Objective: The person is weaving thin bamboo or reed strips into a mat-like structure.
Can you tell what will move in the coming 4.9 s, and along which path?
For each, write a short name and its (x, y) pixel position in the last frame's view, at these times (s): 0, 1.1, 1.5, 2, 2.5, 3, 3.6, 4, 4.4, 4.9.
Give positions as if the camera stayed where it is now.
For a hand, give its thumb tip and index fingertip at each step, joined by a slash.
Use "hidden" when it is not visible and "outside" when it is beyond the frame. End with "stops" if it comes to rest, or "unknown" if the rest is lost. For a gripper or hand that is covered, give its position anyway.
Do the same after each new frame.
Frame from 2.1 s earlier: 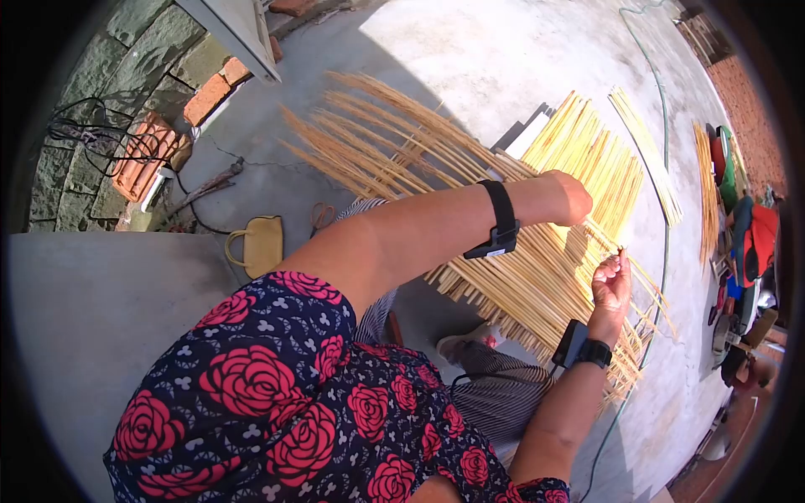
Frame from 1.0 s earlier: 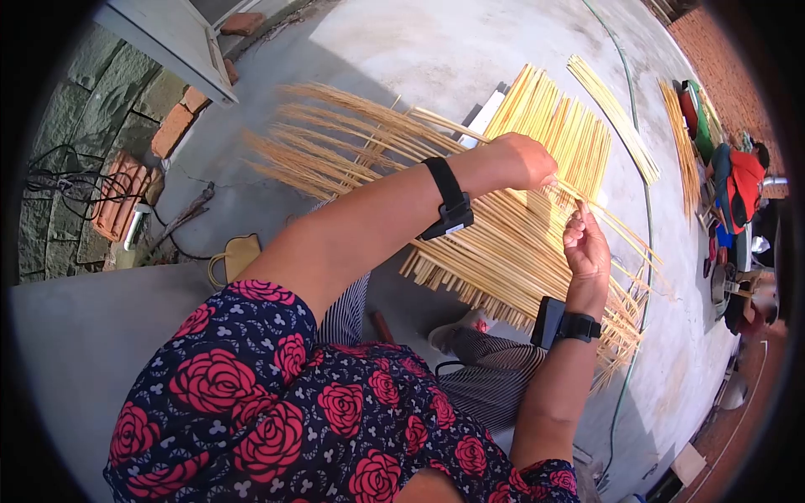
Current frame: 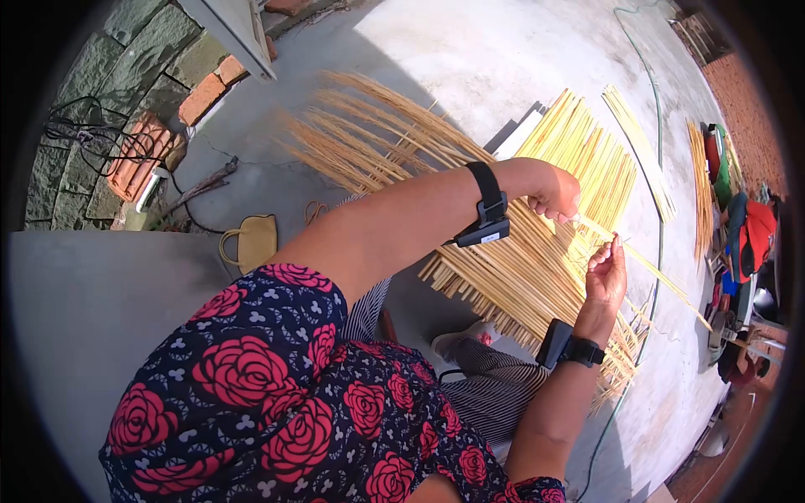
long reed stalk: (591, 226) (591, 219) (600, 212) (604, 215) (603, 215) (605, 218) (589, 199) (569, 190) (577, 197) (570, 206)
sewing needle with thread: (619, 239) (620, 240) (624, 243) (627, 245) (625, 246) (624, 245) (605, 256) (576, 253) (566, 241) (571, 240)
left hand: (570, 217)/(560, 223) (584, 205)/(568, 205) (593, 202)/(587, 198) (590, 203)/(590, 199) (593, 212)/(600, 204) (600, 218)/(613, 208) (587, 193)/(594, 183) (565, 186)/(568, 179) (574, 195)/(574, 192) (568, 208)/(567, 204)
right hand: (619, 240)/(614, 233) (624, 243)/(619, 235) (630, 245)/(625, 237) (629, 247)/(626, 238) (627, 245)/(624, 238) (627, 244)/(623, 236) (604, 259)/(604, 253) (571, 266)/(574, 265) (566, 255)/(569, 254) (573, 257)/(576, 254)

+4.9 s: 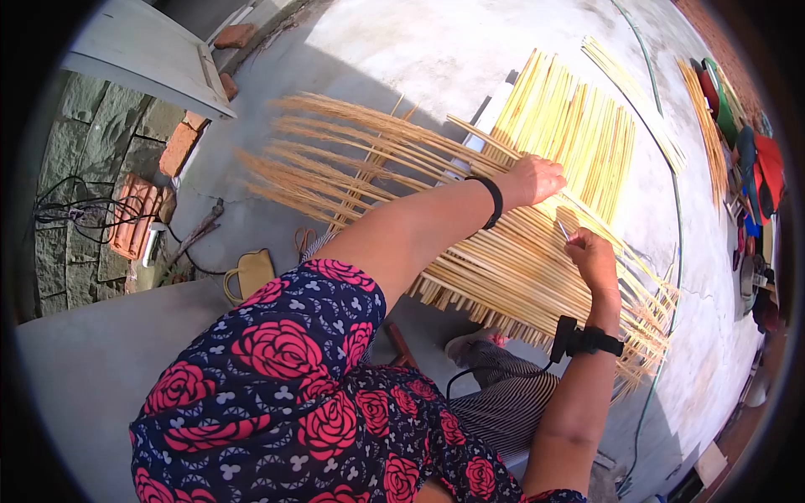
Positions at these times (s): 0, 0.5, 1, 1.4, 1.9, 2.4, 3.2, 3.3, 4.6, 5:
long reed stalk: (557, 190) (570, 201) (568, 200) (560, 214) (561, 213) (555, 212) (543, 206) (544, 205) (550, 204) (552, 206)
left hand: (555, 192)/(554, 187) (565, 200)/(563, 197) (561, 200)/(561, 198) (555, 216)/(553, 211) (555, 218)/(552, 210) (552, 214)/(551, 207) (541, 205)/(542, 199) (540, 205)/(539, 200) (544, 203)/(546, 200) (548, 204)/(549, 200)
right hand: (569, 250)/(573, 246) (583, 253)/(587, 250) (564, 249)/(566, 246) (559, 261)/(560, 257) (569, 249)/(573, 245) (574, 255)/(576, 255) (509, 339)/(492, 343) (516, 345)/(495, 343) (524, 307)/(549, 298) (530, 294)/(541, 272)

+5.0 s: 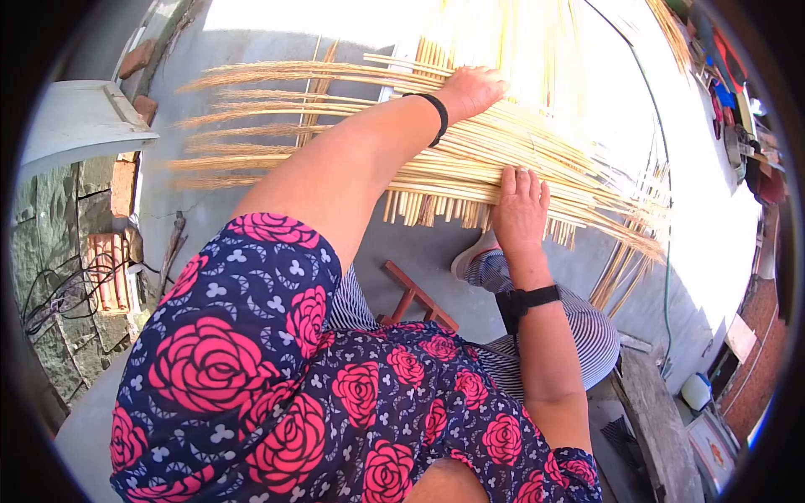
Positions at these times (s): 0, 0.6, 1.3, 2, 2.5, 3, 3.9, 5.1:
long reed stalk: (503, 96) (503, 99) (500, 121) (504, 118) (505, 118) (507, 118) (506, 116) (495, 117)
layer of tasseled reed stalks: (468, 146) (466, 144) (458, 166) (465, 168) (464, 168) (466, 172) (461, 166) (473, 168)
left hand: (499, 95)/(498, 91) (501, 97)/(497, 93) (498, 125)/(495, 119) (500, 123)/(501, 113) (497, 123)/(499, 115) (498, 122)/(497, 117) (502, 122)/(503, 113) (482, 116)/(483, 116)
right hand: (508, 194)/(512, 167) (489, 190)/(490, 165) (492, 219)/(491, 192) (546, 169)/(544, 171) (531, 172)/(540, 176) (629, 181)/(625, 181) (728, 181)/(724, 181) unknown

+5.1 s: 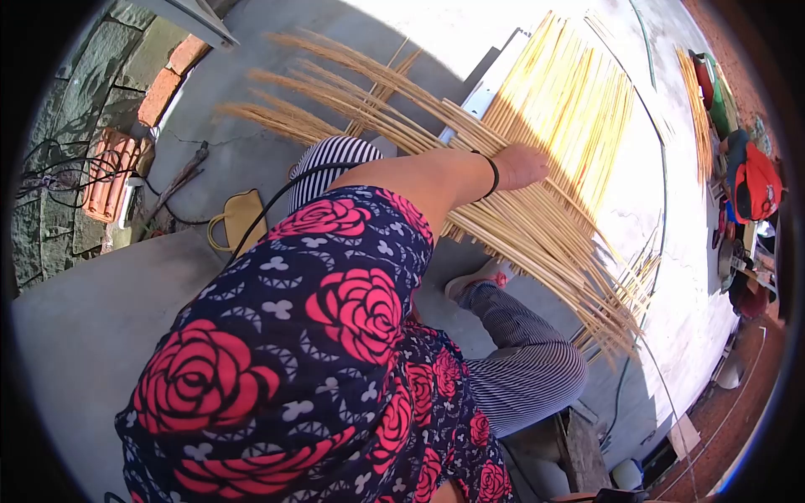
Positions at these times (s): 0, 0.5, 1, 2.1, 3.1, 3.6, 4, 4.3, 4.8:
sewing needle with thread: hidden (610, 224) (567, 192) (562, 199) (559, 199) (582, 197) (570, 205) (555, 190) (553, 191)
left hand: (533, 173)/(534, 173) (540, 178)/(544, 173) (549, 188)/(556, 182) (547, 192)/(547, 185) (543, 194)/(541, 186) (542, 189)/(542, 186) (544, 189)/(546, 186) (545, 189)/(547, 185) (543, 186)/(546, 178)

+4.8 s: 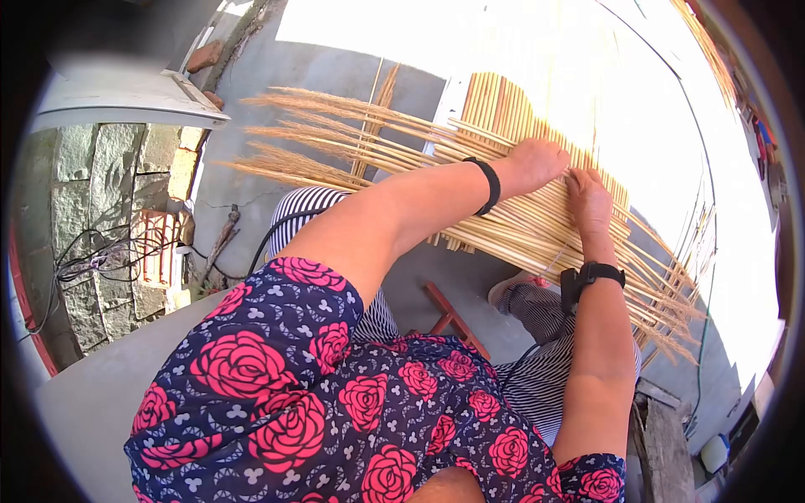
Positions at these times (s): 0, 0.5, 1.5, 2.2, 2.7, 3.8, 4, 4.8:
sewing needle with thread: (569, 174) (568, 172) (561, 188) (561, 185) (562, 185) (562, 181) (563, 181) (565, 171)
right hand: (570, 177)/(572, 172) (571, 178)/(573, 172) (562, 197)/(563, 197) (562, 197)/(565, 189) (562, 197)/(563, 190) (564, 191)/(564, 186) (564, 190)/(564, 186) (566, 176)/(566, 179)

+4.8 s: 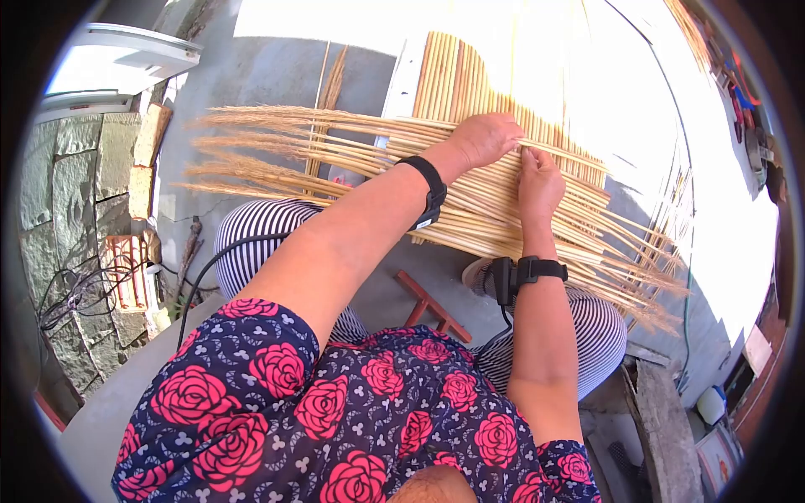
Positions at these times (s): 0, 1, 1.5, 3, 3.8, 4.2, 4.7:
sewing needle with thread: (525, 147) (533, 133) (523, 121) (541, 140) (547, 101) (545, 98) (543, 95)
right hand: (526, 153)/(526, 156) (539, 130)/(541, 135) (525, 121)/(531, 126) (548, 147)/(549, 139) (555, 88)/(550, 94) (557, 85)/(555, 88) (555, 81)/(551, 83)

